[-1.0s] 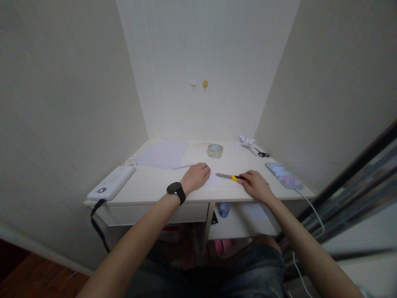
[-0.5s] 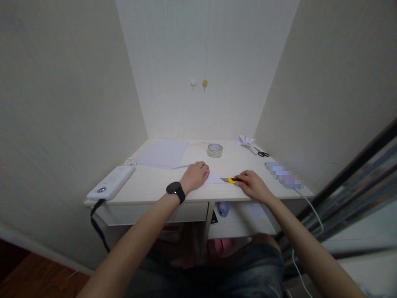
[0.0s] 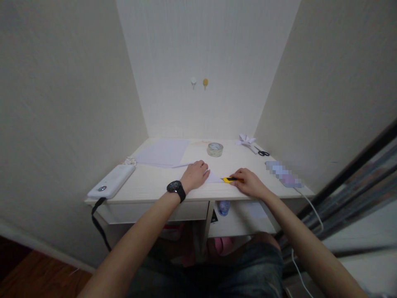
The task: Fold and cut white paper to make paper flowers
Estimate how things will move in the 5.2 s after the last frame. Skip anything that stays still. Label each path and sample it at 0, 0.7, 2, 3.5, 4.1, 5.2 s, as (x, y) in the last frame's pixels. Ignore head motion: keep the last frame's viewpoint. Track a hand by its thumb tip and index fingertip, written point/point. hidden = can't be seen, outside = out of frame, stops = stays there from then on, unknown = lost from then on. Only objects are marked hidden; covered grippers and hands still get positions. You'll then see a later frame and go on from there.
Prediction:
yellow utility knife: (233, 180) (233, 179) (248, 181) (229, 181) stops
left hand: (209, 171)/(207, 171) (214, 179)/(216, 173) (208, 178)/(208, 169) unknown
right hand: (232, 182)/(228, 178) (230, 182)/(227, 178) (218, 180)/(223, 181) (226, 179)/(224, 179) stops

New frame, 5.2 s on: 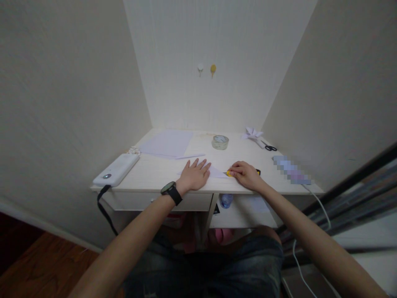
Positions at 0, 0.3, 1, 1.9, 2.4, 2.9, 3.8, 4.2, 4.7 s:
yellow utility knife: (233, 173) (233, 173) (239, 174) (243, 169) (243, 169) (241, 168) (233, 170) (229, 174) (228, 174)
white paper folded into a triangle: (213, 171) (213, 171) (213, 171) (218, 172) (210, 158) (205, 169) (210, 171) (210, 170) (206, 169)
right hand: (230, 172)/(226, 173) (230, 172)/(226, 173) (238, 172)/(234, 174) (242, 168)/(238, 168) (241, 168)/(239, 168) (239, 168)/(237, 168) (230, 170)/(228, 169) (228, 174)/(223, 172) (227, 175)/(222, 173)

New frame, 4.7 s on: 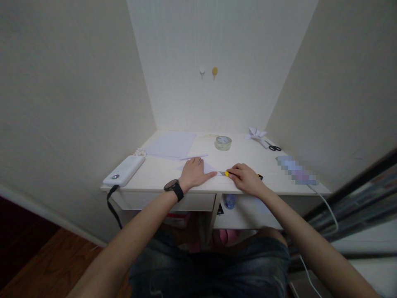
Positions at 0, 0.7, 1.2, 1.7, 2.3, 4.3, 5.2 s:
yellow utility knife: (231, 174) (226, 174) (226, 174) (226, 175) (228, 173) (262, 181) (259, 176)
left hand: (216, 173)/(203, 164) (217, 174)/(210, 162) (216, 173)/(210, 161) (217, 172)/(210, 161) (209, 175)/(207, 176) (207, 174)/(208, 174) (211, 170)/(211, 164)

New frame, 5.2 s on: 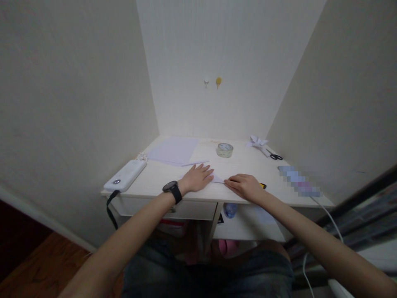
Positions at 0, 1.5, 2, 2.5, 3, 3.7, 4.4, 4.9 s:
yellow utility knife: (262, 185) (234, 182) (234, 182) (234, 183) (234, 183) (237, 186) (252, 166) (254, 161)
right hand: (228, 185)/(225, 184) (229, 184)/(225, 182) (230, 184)/(226, 182) (229, 184)/(226, 182) (230, 184)/(226, 182) (234, 187)/(230, 185) (248, 167)/(251, 166) (249, 162)/(256, 163)

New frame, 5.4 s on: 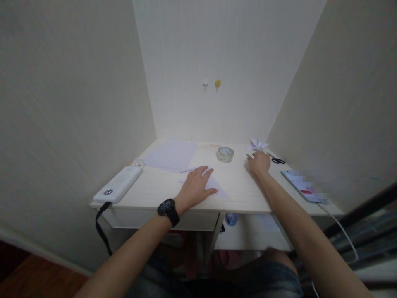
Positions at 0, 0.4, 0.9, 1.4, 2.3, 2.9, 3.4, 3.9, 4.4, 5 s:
yellow utility knife: (251, 160) (259, 168) (259, 168) (256, 165) (233, 196) (257, 177) (274, 176) (272, 179) (275, 180) (272, 182)
white paper folded into a triangle: (213, 185) (214, 187) (213, 187) (202, 185) (214, 187) (214, 187) (214, 187) (223, 192) (206, 183) (201, 186)
left hand: (216, 190)/(212, 170) (205, 177)/(210, 169) (202, 175)/(206, 169) (223, 199)/(226, 196) (218, 200)/(217, 199) (230, 192)/(230, 195) (232, 176)/(231, 170) (225, 196)/(221, 197) (221, 196)/(220, 199) (225, 195)/(227, 195)
right hand: (249, 156)/(252, 156) (215, 171)/(214, 168) (223, 172)/(221, 168) (254, 169)/(260, 168) (260, 199)/(244, 190) (234, 186)/(232, 175) (253, 171)/(244, 167) (257, 171)/(247, 174) (264, 169)/(252, 172) (246, 184)/(247, 183)

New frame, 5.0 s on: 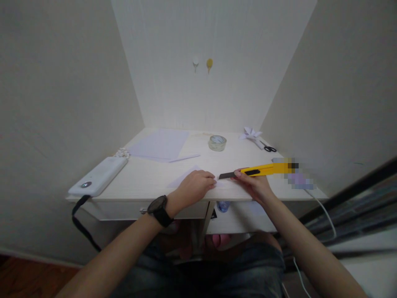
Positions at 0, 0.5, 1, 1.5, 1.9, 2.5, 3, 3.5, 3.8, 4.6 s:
yellow utility knife: (262, 171) (267, 176) (268, 176) (268, 176) (268, 177) stops
white paper folded into a triangle: (190, 176) (190, 173) (190, 173) (190, 173) (190, 173) (212, 182) (195, 179) (193, 181) (193, 182) (200, 181)
left hand: (215, 185)/(216, 185) (211, 186)/(217, 186) (212, 185)/(218, 185) (212, 185)/(218, 185) (212, 185)/(218, 185) (209, 182)/(212, 178) (203, 164)/(195, 163) (203, 170)/(196, 170) (206, 178)/(203, 173) (216, 185)/(216, 180)
right hand: (236, 174)/(237, 172) (232, 178)/(231, 178) (231, 178)/(232, 180) (231, 178)/(232, 180) (231, 180)/(232, 182) stops

